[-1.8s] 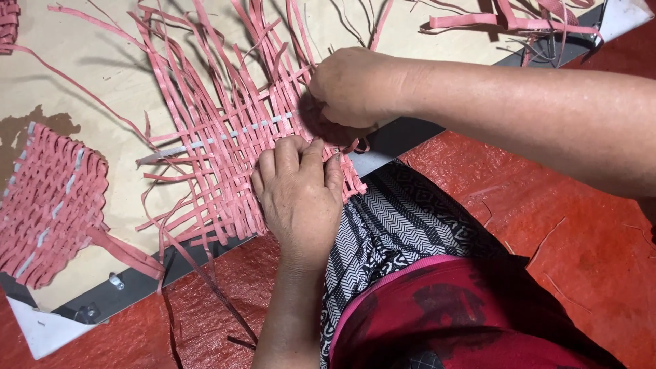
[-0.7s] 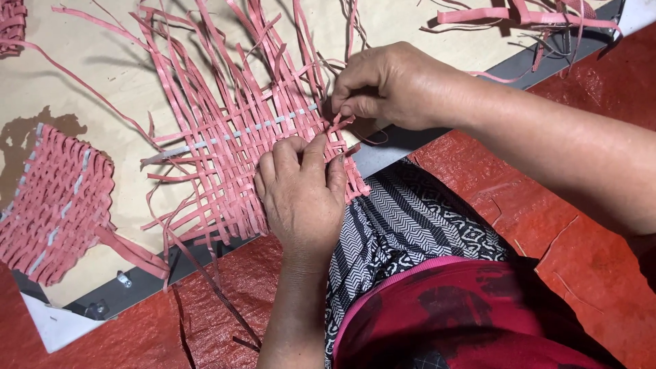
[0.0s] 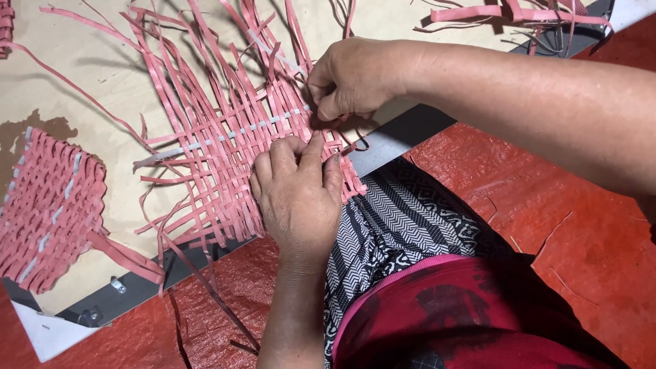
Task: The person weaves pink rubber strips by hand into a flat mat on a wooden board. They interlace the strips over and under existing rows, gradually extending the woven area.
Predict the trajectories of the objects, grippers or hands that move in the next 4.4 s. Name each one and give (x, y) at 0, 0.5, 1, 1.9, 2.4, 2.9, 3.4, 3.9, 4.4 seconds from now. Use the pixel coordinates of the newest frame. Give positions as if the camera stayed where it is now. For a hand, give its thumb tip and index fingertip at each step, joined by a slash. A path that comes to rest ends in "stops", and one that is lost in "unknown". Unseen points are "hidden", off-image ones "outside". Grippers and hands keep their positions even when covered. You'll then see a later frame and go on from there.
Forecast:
right hand: (321, 119)/(330, 119) (328, 117)/(331, 113) (329, 115)/(336, 108) (334, 113)/(330, 108) (333, 116)/(331, 108) (328, 112)/(326, 110) (328, 115)/(329, 113) (333, 117)/(335, 107) (316, 115)/(326, 106)

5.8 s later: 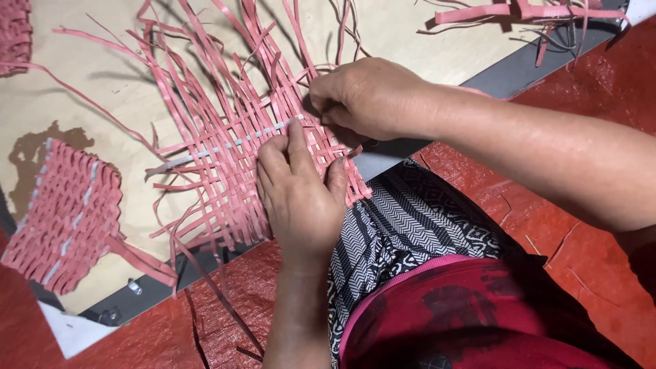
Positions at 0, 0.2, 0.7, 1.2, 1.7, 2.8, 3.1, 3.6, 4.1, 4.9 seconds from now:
unfinished pink woven mat with loose strip ends: (258, 157) (259, 159) (263, 160) (267, 163) (264, 161) (260, 163) (258, 164) (258, 164) (264, 169) (259, 159)
left hand: (339, 163)/(296, 121) (343, 161)/(306, 118) (343, 162)/(310, 129) (342, 167)/(307, 136) (340, 166)/(307, 140) (339, 166)/(306, 145) (338, 165)/(305, 146) (339, 164)/(308, 133) (347, 244)/(283, 147) (333, 230)/(274, 130)
right hand: (328, 116)/(328, 114) (331, 116)/(329, 109) (350, 122)/(331, 117) (355, 139)/(342, 136) (366, 141)/(332, 132) (359, 134)/(335, 122) (362, 117)/(332, 105) (354, 116)/(325, 109) (352, 213)/(305, 121) (305, 162)/(314, 106)

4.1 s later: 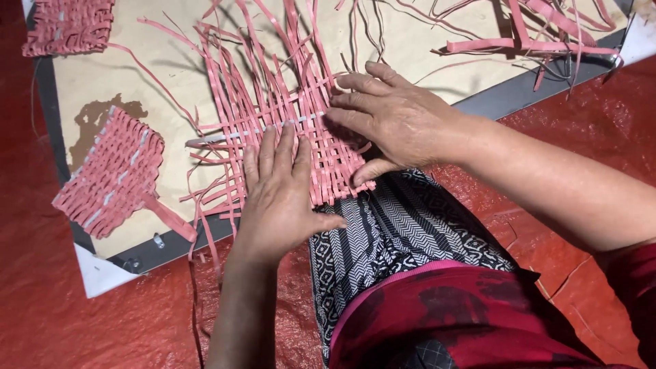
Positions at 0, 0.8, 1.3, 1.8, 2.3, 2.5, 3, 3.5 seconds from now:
unfinished pink woven mat with loose strip ends: (287, 145) (283, 141) (283, 137) (288, 134) (295, 130) (294, 126) (307, 128) (314, 124)
left hand: (348, 224)/(305, 129) (338, 212)/(299, 116) (370, 176)/(301, 100) (343, 178)/(277, 98) (342, 178)/(284, 85) (340, 178)/(289, 97) (336, 166)/(306, 106) (389, 184)/(368, 128)
right hand: (356, 190)/(326, 108) (322, 150)/(336, 103) (328, 115)/(312, 62) (324, 116)/(293, 72) (313, 116)/(295, 78) (305, 108)/(293, 85) (430, 69)/(420, 62) (398, 98)/(387, 85)

